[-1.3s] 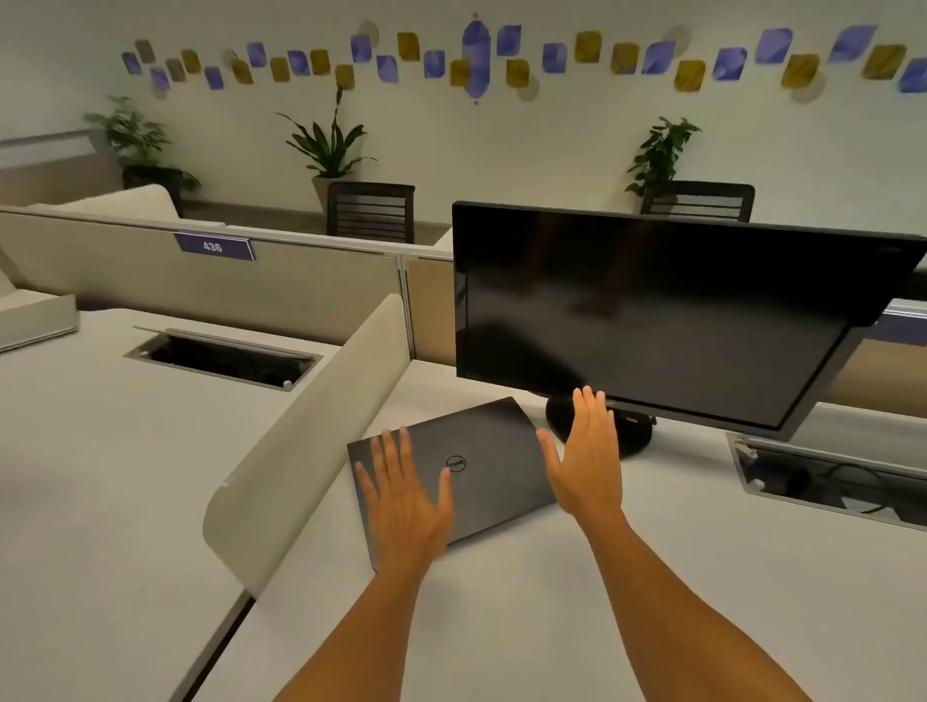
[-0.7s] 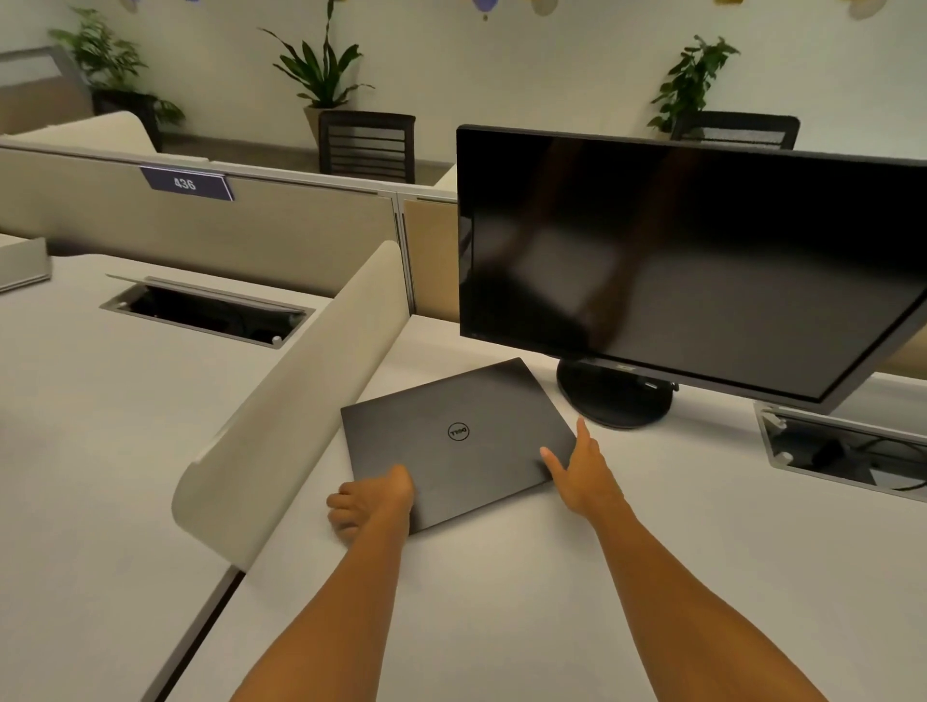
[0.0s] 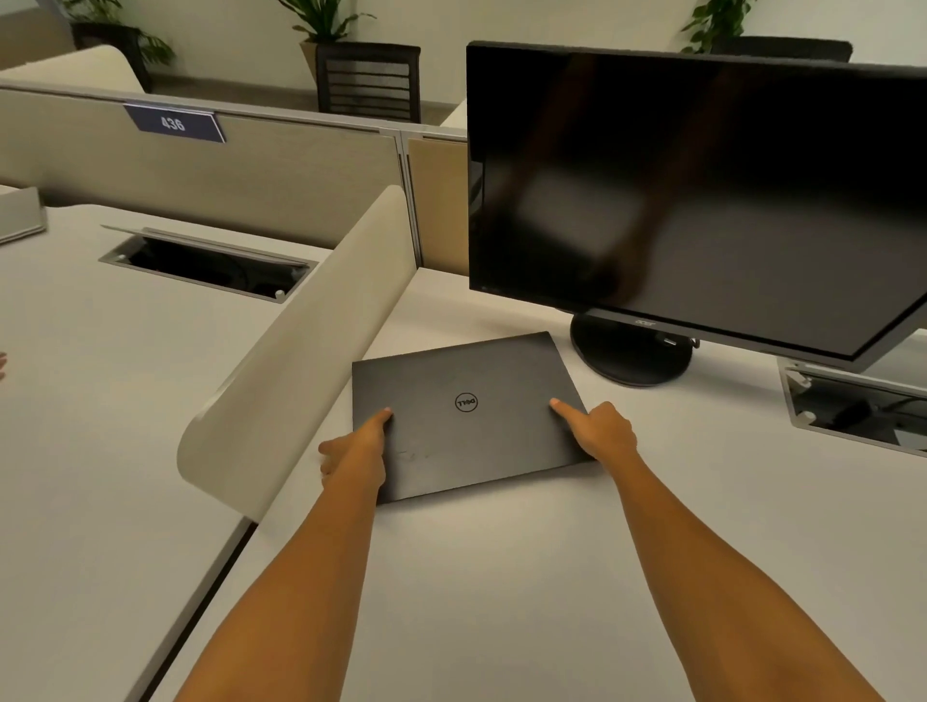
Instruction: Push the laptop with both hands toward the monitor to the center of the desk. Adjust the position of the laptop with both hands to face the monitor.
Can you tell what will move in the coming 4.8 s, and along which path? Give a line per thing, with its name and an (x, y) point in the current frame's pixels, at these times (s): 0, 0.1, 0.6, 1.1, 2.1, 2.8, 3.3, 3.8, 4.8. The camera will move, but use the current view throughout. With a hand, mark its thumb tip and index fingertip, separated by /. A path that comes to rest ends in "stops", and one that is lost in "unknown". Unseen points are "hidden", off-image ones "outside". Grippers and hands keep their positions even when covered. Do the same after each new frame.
closed dark gray Dell laptop: (468, 410) (469, 416) (480, 435) (578, 533) (664, 658) (659, 649) (658, 654) (636, 667) (637, 674)
left hand: (391, 404)/(343, 448) (393, 402)/(351, 449) (425, 430)/(353, 459) (508, 545)/(452, 539) outside/(517, 543) outside/(589, 601) outside/(584, 601) outside/(564, 592) (598, 667)/(477, 549)
right hand: (553, 400)/(587, 421) (552, 403)/(580, 429) (573, 427)/(597, 466) (699, 533)/(740, 588) (779, 577)/(814, 560) (714, 570)/(773, 525) (721, 586)/(780, 532) (717, 620)/(793, 578) (717, 655)/(801, 673)

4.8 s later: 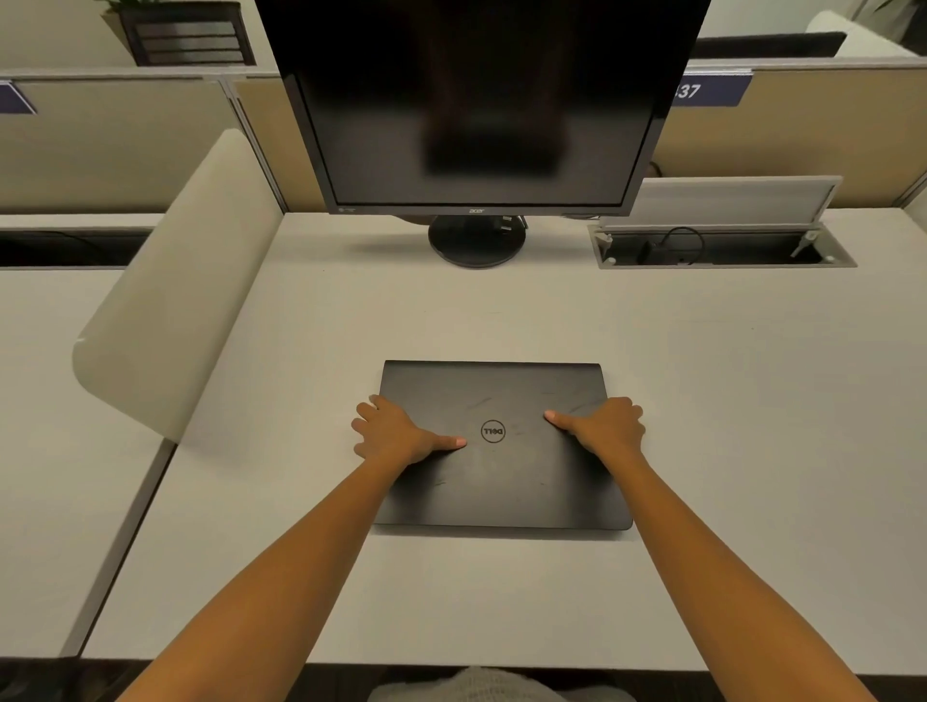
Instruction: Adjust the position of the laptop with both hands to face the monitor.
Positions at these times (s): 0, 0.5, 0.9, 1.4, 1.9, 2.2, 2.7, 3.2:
closed dark gray Dell laptop: (495, 440) (494, 451) (493, 456) stops
left hand: (467, 443)/(371, 402) (466, 454)/(375, 422) (465, 459)/(375, 428) (464, 464)/(374, 432) stops
right hand: (546, 413)/(605, 413) (546, 420)/(615, 412) (547, 424)/(613, 415) (548, 428)/(613, 419) stops

